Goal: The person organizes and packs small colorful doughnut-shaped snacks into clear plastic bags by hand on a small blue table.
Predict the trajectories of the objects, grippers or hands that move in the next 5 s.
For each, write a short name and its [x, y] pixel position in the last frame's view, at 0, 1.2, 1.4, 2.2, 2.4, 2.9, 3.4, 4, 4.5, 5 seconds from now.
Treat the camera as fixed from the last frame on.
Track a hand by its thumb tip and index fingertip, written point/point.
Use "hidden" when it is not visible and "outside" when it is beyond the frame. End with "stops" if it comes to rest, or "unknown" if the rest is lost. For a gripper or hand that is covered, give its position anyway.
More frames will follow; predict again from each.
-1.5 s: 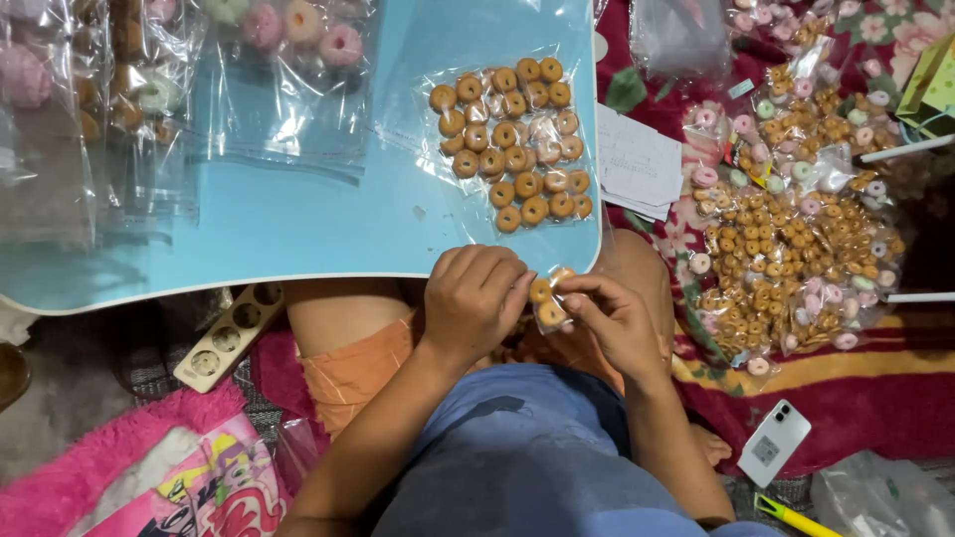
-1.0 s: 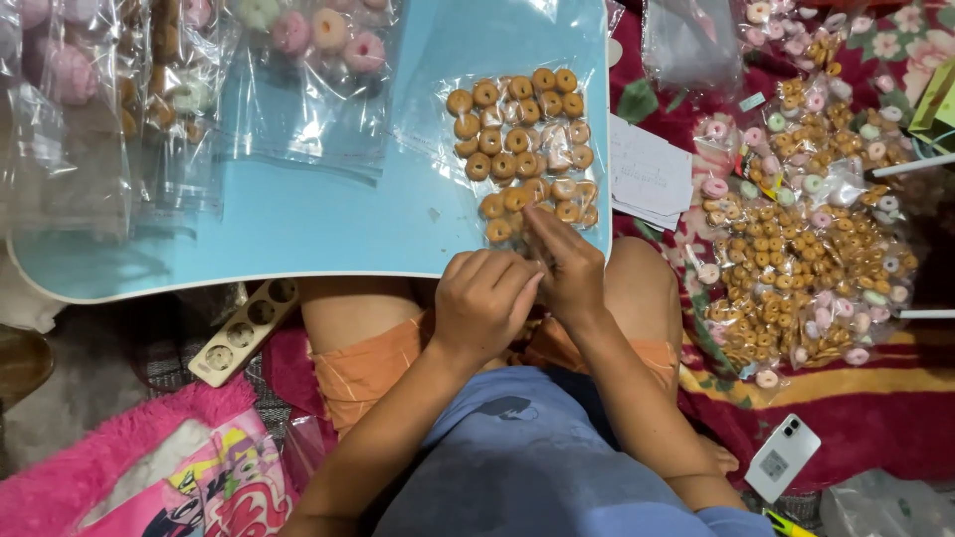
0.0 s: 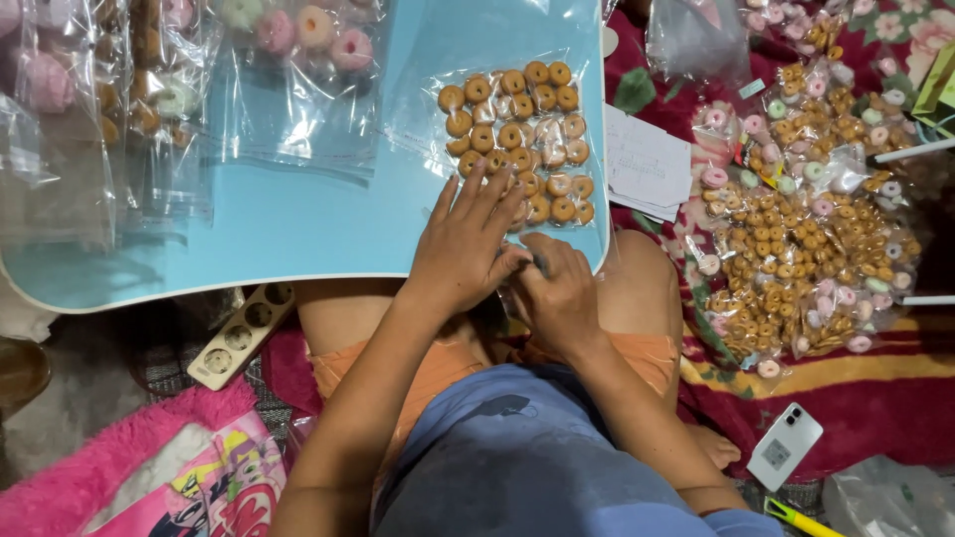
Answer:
clear bag of brown doughnut snacks: [516, 152] [513, 154] [515, 153] [519, 193] [520, 201] [520, 201] [519, 203] [513, 198] [514, 192] [515, 188]
left hand: [537, 254]/[521, 184] [498, 272]/[502, 201] [452, 270]/[492, 235] [473, 289]/[485, 285] [469, 296]/[481, 294] [466, 289]/[468, 283] [456, 269]/[455, 256] [449, 263]/[437, 231] [480, 253]/[492, 248] [480, 270]/[489, 245]
right hand: [506, 267]/[523, 269] [624, 277]/[622, 267] [641, 236]/[628, 222] [582, 281]/[568, 280] [586, 293]/[572, 290] [595, 273]/[591, 262] [588, 245]/[596, 241] [590, 228]/[590, 229] [579, 223]/[593, 207] [467, 298]/[488, 228]

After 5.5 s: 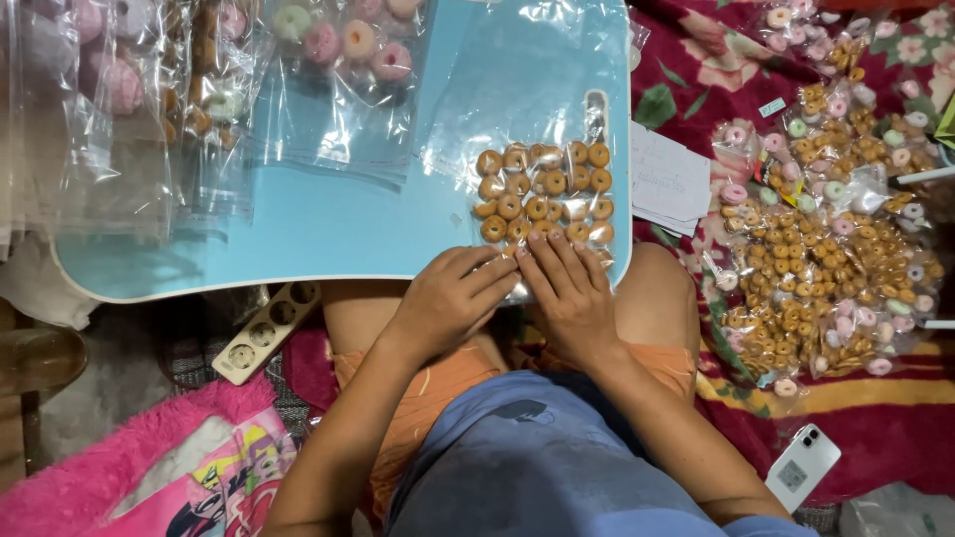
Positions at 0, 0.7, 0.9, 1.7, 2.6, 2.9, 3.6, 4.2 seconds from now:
clear bag of brown doughnut snacks: [543, 218] [548, 229] [546, 231] [767, 147] [667, 170] stops
clear bag of pink, green and grey doughnut snacks: [343, 45] [343, 45] [343, 45] [343, 45] [355, 16] [445, 102] [548, 170] [547, 171]
left hand: [505, 290]/[520, 271] [514, 284]/[526, 272] [520, 280]/[526, 276] [427, 317]/[414, 267] [436, 188]/[413, 137] [545, 257]/[532, 209] [563, 287]/[553, 223] [473, 299]/[490, 268]
right hand: [526, 280]/[518, 249] [538, 281]/[528, 257] [544, 279]/[531, 254] [789, 178]/[771, 163] [688, 192]/[693, 207] [687, 205]/[719, 187] [608, 271]/[597, 253] [606, 257]/[589, 260]

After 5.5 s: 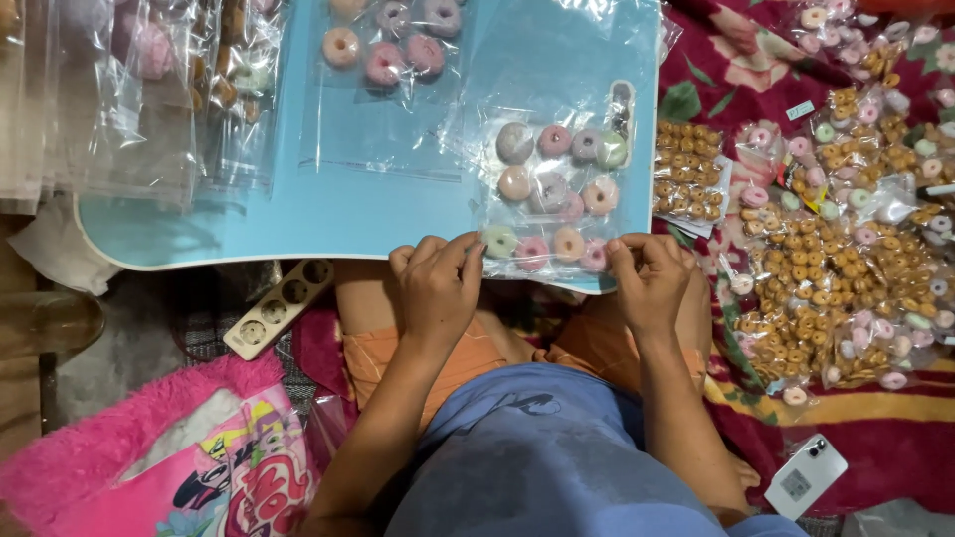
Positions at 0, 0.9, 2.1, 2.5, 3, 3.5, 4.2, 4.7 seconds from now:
clear bag of pink, green and grey doughnut snacks: [557, 197] [546, 230] [683, 160] [691, 166] stops
clear bag of pink and peach doughnut snacks: [391, 42] [391, 42] [391, 42] [396, 31] [401, 42] [422, 82] [514, 146] [509, 141]
empty clear plastic bag: [555, 75] [555, 75] [555, 75] [555, 75] [555, 75] [651, 73] [749, 288] [753, 308]
left hand: [477, 246]/[477, 241] [495, 286]/[487, 227] [415, 251]/[388, 203] [412, 192]/[412, 174] [451, 207]/[434, 181] [476, 214]/[474, 212] [578, 315]/[584, 297] [517, 292]/[508, 248]
right hand: [614, 245]/[615, 250] [535, 282]/[518, 263] [706, 179]/[707, 205] [690, 190]/[684, 198] [626, 197]/[651, 169] [648, 176]/[628, 171] [728, 272]/[743, 241] [558, 225]/[541, 230]

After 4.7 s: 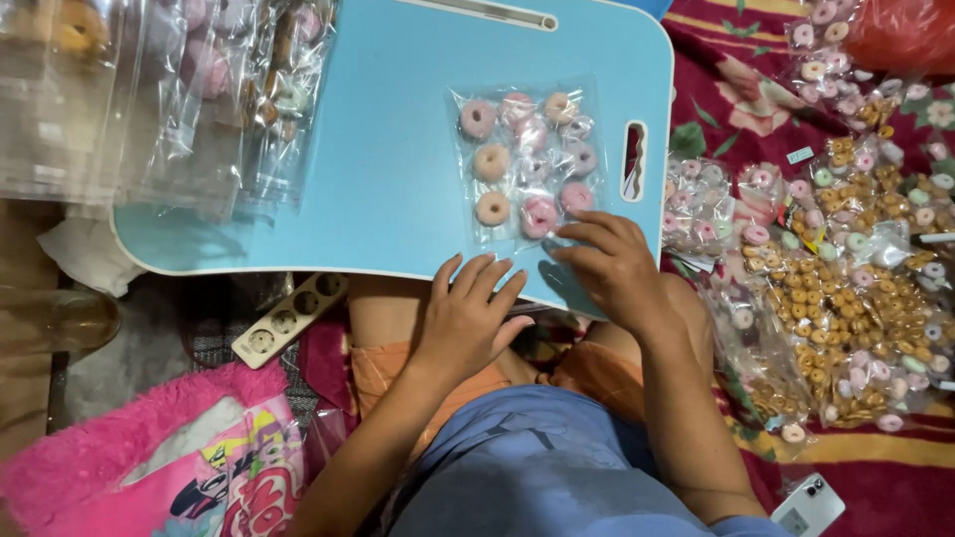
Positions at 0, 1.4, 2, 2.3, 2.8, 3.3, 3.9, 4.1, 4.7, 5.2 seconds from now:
clear bag of pink and peach doughnut snacks: [530, 173] [529, 224] [530, 230] [592, 278] [564, 160] [541, 204] [542, 206] [544, 208] [544, 211] [535, 213]
left hand: [528, 316]/[523, 274] [485, 290]/[482, 295] [479, 314]/[477, 316] [503, 261]/[507, 251] [507, 195]/[501, 191] [489, 247]/[500, 260] [479, 239]/[480, 250] [477, 236]/[477, 247] [475, 237]/[461, 211] [478, 237]/[457, 193]
right hand: [570, 254]/[554, 258] [633, 289]/[613, 272] [617, 308]/[601, 309] [748, 243]/[758, 226] [680, 185]/[676, 191] [632, 241]/[622, 244] [631, 229]/[614, 239] [633, 228]/[615, 239] [612, 230]/[639, 210] [502, 278]/[506, 233]

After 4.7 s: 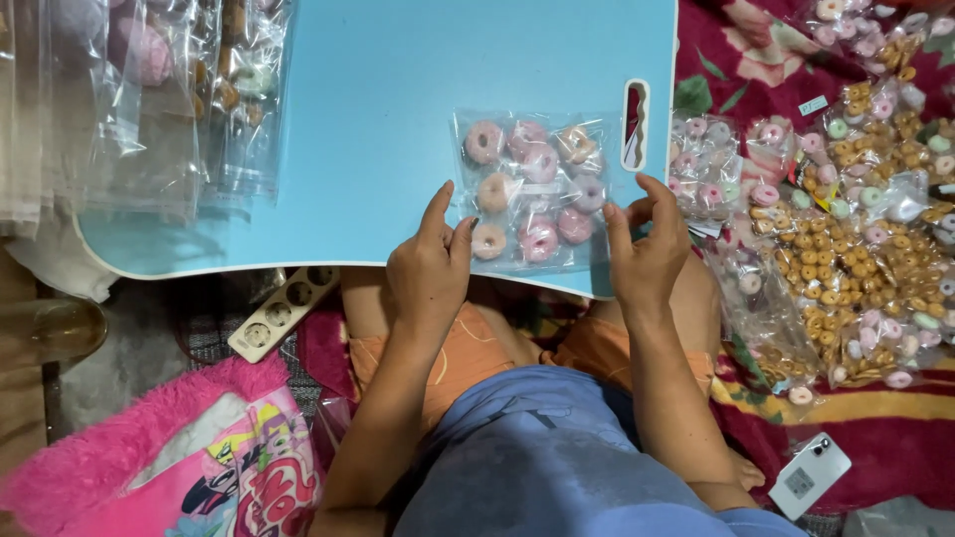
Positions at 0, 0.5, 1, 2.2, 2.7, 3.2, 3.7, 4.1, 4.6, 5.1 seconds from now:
clear bag of pink and peach doughnut snacks: [534, 191] [524, 194] [674, 153] [695, 168] [707, 162] [709, 159] [703, 196] stops
left hand: [464, 219]/[447, 191] [466, 220]/[441, 173] [452, 236]/[402, 162] [427, 260]/[407, 224] [421, 256]/[404, 226] [413, 255]/[397, 228] [197, 294]/[201, 268] [46, 341]/[34, 299] [237, 322]/[224, 295] [263, 155]/[238, 95]
right hand: [611, 203]/[639, 180] [495, 262]/[496, 214] [675, 184]/[672, 187] [714, 192]/[730, 216] [670, 156]/[730, 130] [650, 167]/[685, 138] [752, 164]/[779, 130] [391, 105]/[375, 104] [120, 39]/[160, 79] [195, 34]/[206, 51]

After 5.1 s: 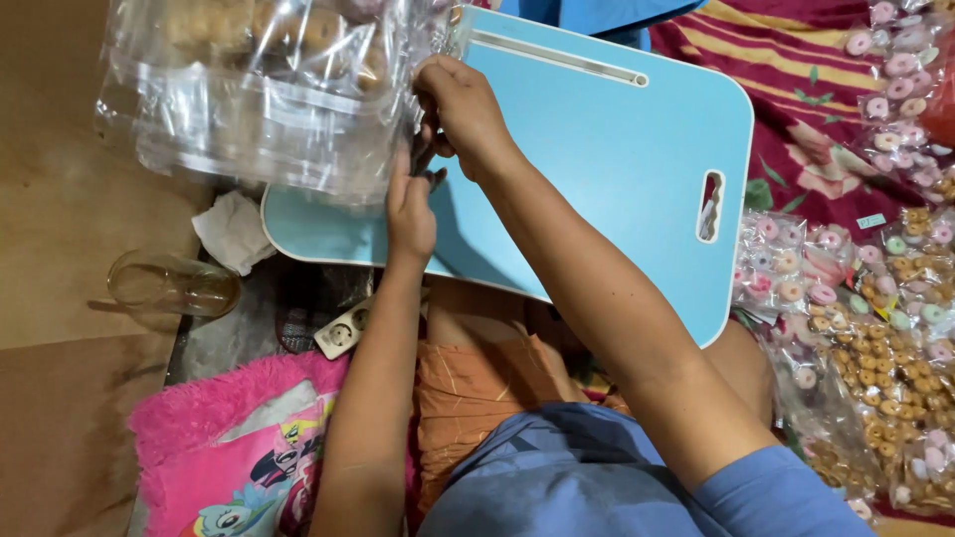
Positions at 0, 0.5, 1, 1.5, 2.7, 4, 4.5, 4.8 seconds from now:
clear bag of large pastel doughnut snacks: hidden [558, 120] [680, 102] [668, 105] [619, 172] [703, 59] [689, 160] [665, 166]
stack of clear bags of brown doughnut snacks: hidden [562, 212] [661, 209] [656, 202] [713, 181] stops
left hand: [419, 176]/[413, 131] [411, 211]/[449, 192] [568, 206]/[542, 147] [627, 305]/[646, 228] [491, 245]/[500, 203] [613, 57]/[609, 37] [648, 210]/[644, 203] [636, 224]/[619, 224]
right hand: [422, 84]/[427, 95] [646, 189]/[616, 184] [819, 181]/[818, 169] [715, 127]/[702, 114] [666, 294]/[665, 273] [935, 25]/[920, 38] [860, 174]/[866, 165] [794, 232]/[811, 225]

